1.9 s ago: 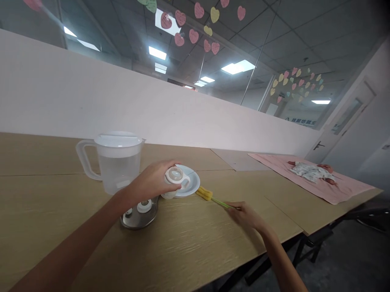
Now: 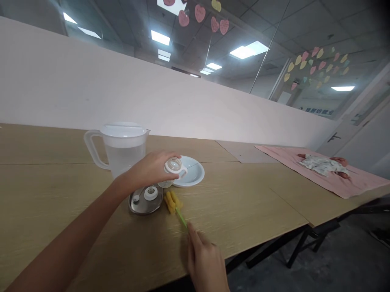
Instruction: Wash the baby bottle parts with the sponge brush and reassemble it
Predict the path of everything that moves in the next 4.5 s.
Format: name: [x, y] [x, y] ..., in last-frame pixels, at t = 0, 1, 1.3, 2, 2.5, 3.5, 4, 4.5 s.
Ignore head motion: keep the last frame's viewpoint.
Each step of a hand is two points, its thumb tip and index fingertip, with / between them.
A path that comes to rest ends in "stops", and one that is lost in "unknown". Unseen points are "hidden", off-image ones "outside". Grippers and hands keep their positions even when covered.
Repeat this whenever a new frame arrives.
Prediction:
clear baby bottle with white handles: [171, 172] [174, 173] [178, 185] [187, 201] [183, 194] [186, 198] stops
yellow sponge brush with green handle: [179, 214] [318, 258] [287, 230] [206, 183] stops
thin wire straw brush: hidden hidden hidden [181, 170] [190, 159] [210, 132] [199, 132] [183, 144]
bottle straw with round translucent top: [136, 198] [136, 198] [136, 198] [136, 198] [140, 191] [148, 177] [174, 164] [176, 169]
left hand: [180, 174]/[181, 160] [178, 176]/[181, 161] [185, 186]/[188, 171] [190, 207]/[199, 176] [189, 199]/[194, 171] [149, 173]/[150, 175] [177, 166]/[175, 164] [177, 171]/[179, 171]
right hand: [193, 240]/[187, 222] [312, 281]/[300, 272] [294, 260]/[296, 252] [206, 179]/[210, 181] [184, 169]/[185, 173] [210, 131]/[210, 131] [199, 131]/[198, 126] [183, 148]/[181, 148]

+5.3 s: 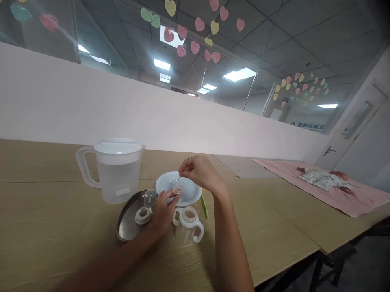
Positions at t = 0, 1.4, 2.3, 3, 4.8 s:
thin wire straw brush: [180, 176] [182, 176] [182, 178] [182, 178] [172, 179]
right hand: [183, 175]/[180, 176] [183, 178]/[181, 179] [182, 179]/[179, 181] [183, 179]/[180, 181] [179, 190]/[177, 190]

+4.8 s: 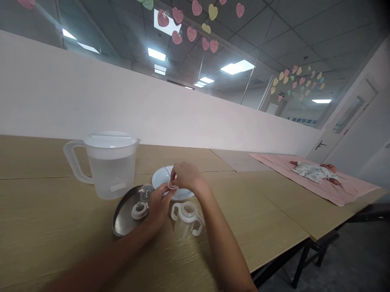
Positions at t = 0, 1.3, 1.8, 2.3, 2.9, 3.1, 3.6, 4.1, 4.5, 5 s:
thin wire straw brush: [169, 174] hidden hidden hidden hidden hidden hidden [177, 168] [179, 165] [196, 157]
bottle straw with round translucent top: [172, 187] [169, 187] [167, 185] [168, 184] [168, 183] [167, 184] [170, 183] [177, 181] [178, 179] [176, 184]
right hand: [176, 185]/[174, 184] [172, 179]/[170, 179] [171, 179]/[169, 182] [171, 179]/[169, 180] [164, 169]/[163, 175] [163, 168]/[161, 174] [164, 162]/[161, 169] [176, 156]/[172, 162] [180, 151]/[176, 157] [215, 137]/[213, 137]

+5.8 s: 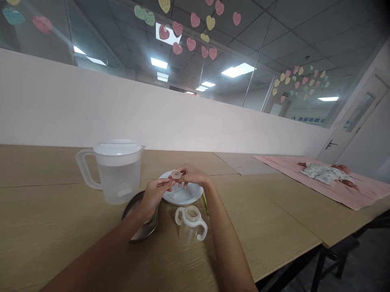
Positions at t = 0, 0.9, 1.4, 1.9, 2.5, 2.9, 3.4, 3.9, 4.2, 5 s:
clear baby bottle with white handles: [190, 225] [190, 225] [190, 225] [186, 221] [180, 216] [177, 216] [176, 218] [176, 218] [176, 218] [178, 216]
bottle straw with round translucent top: [176, 175] hidden hidden [182, 168] [174, 177] [172, 198] [178, 207] stops
white screw collar with nipple: [145, 214] [145, 214] hidden hidden hidden hidden [145, 217] [165, 172] [170, 167] [185, 178]
left hand: [177, 182]/[176, 181] [192, 201]/[200, 209] unknown

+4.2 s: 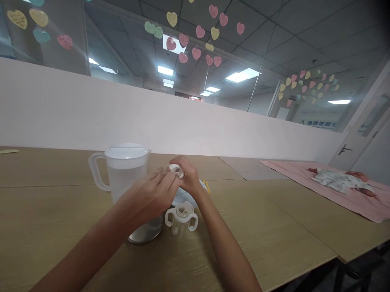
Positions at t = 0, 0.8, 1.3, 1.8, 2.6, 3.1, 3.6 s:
white screw collar with nipple: [175, 170] [190, 182] [186, 199] [186, 204] [187, 210] [187, 212] [187, 214]
left hand: [171, 184]/[174, 187] [185, 223]/[179, 203] [188, 224]/[179, 207] stops
right hand: [171, 175]/[166, 167] [181, 184]/[191, 188] [180, 197]/[181, 197] [183, 203]/[173, 194] [187, 209]/[180, 192] [187, 217]/[183, 215] [190, 219]/[185, 208]

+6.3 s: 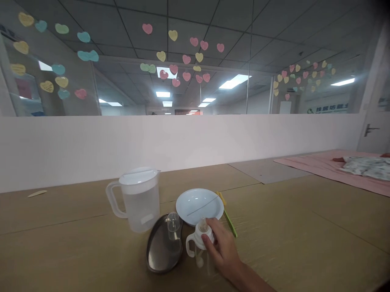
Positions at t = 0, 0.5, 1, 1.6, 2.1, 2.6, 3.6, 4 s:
white screw collar with nipple: [204, 230] [212, 237] [204, 229] [202, 227] [203, 228] [201, 229] [207, 232] [204, 231]
clear dome bottle cap: [173, 224] hidden hidden hidden hidden [177, 223] [208, 221] [202, 223]
right hand: [205, 238]/[201, 226] [203, 241]/[201, 227] [198, 247]/[204, 217] [198, 245]/[206, 216] [198, 245]/[206, 219] [197, 244]/[203, 218] [197, 243]/[203, 220] [196, 243]/[202, 217]

